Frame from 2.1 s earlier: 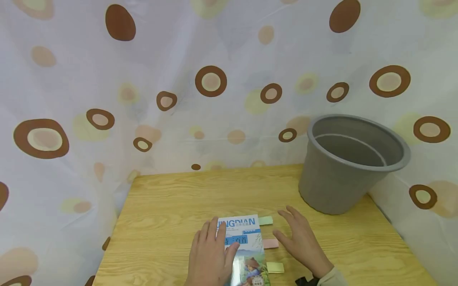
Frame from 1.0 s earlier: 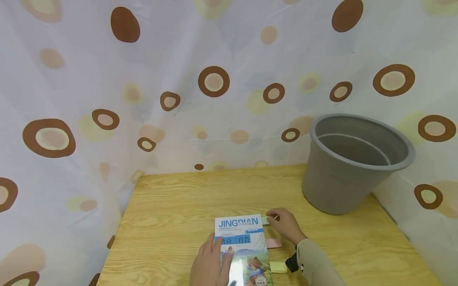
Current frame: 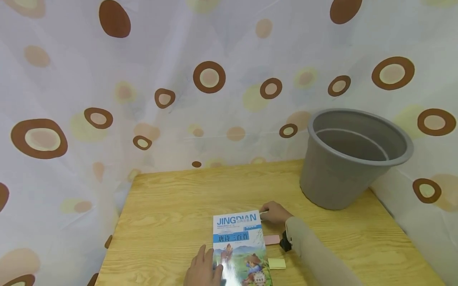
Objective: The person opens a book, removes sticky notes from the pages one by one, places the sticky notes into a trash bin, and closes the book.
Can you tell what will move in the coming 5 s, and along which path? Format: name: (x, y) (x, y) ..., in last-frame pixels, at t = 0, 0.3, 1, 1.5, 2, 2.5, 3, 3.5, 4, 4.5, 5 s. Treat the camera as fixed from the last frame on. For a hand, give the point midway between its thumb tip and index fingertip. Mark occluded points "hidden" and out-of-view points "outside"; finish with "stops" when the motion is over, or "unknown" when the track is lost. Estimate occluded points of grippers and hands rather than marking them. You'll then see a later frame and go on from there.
narrow green sticky tab: (264, 212) (263, 210) (255, 204) (255, 205) (251, 207) (239, 205) (236, 205) (237, 207) (237, 205) (230, 203) (220, 204)
left hand: (224, 253) (223, 254) (226, 252) (236, 243) (235, 244) (236, 224) (240, 216) (239, 219) (239, 215) (207, 222) (221, 223)
right hand: (265, 214) (263, 211) (254, 208) (252, 207) (248, 208) (240, 206) (236, 208) (238, 210) (238, 208) (230, 209) (221, 210)

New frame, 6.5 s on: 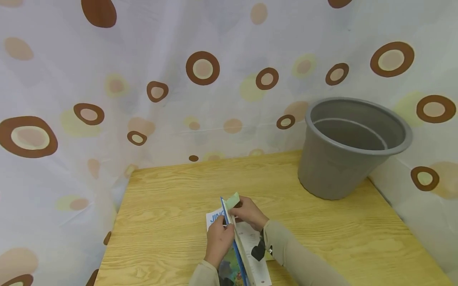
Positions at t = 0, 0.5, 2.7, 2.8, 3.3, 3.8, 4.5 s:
blue and white paperback book: (238, 247) (238, 248) (220, 249) stops
narrow green sticky tab: (232, 201) (232, 201) (256, 211) stops
left hand: (237, 218) (237, 218) (195, 225) (193, 226) (209, 208) (219, 219) (216, 225)

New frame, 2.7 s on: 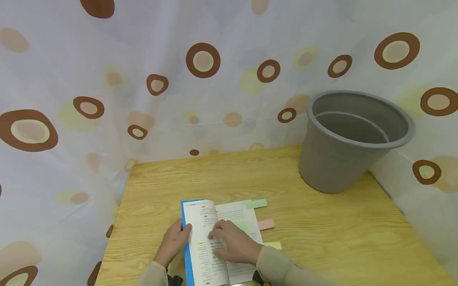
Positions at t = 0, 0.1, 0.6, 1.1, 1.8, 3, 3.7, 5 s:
left hand: (197, 219) (195, 220) (210, 202) (220, 213) (217, 219) stops

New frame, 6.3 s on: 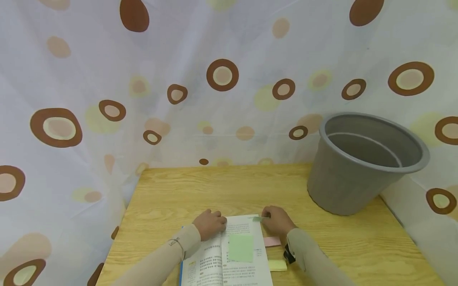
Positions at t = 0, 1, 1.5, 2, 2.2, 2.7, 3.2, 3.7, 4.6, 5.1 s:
narrow green sticky tab: (260, 218) (291, 164) (360, 135) (374, 150) (373, 152) (368, 150) hidden hidden hidden hidden
right hand: (267, 217) (301, 162) (367, 134) (380, 147) (381, 149) (376, 146) (344, 128) (271, 171) (242, 217) (240, 233)

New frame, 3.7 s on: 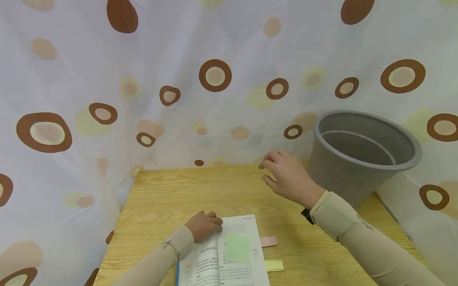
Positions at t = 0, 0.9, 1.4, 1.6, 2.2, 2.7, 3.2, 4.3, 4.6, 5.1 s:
square green sticky note: (238, 248) (238, 248) (238, 248) (238, 248) (233, 249) (235, 251) (244, 238) (321, 144) (366, 130) (370, 149)
right hand: (266, 172) (238, 218) (237, 234) (238, 237) (240, 236) (241, 238) (251, 228) (333, 142) (377, 128) (381, 142)

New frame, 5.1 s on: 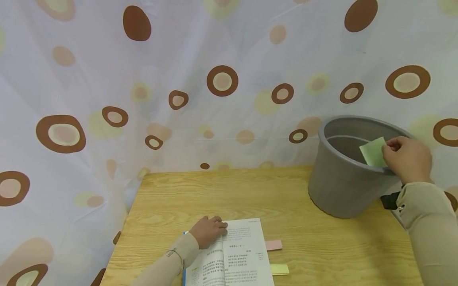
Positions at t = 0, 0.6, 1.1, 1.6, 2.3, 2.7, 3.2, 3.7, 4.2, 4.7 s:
right hand: (386, 146) (380, 144) (357, 141) (291, 186) (268, 234) (270, 239) (273, 240) (272, 239) (271, 237) (269, 235)

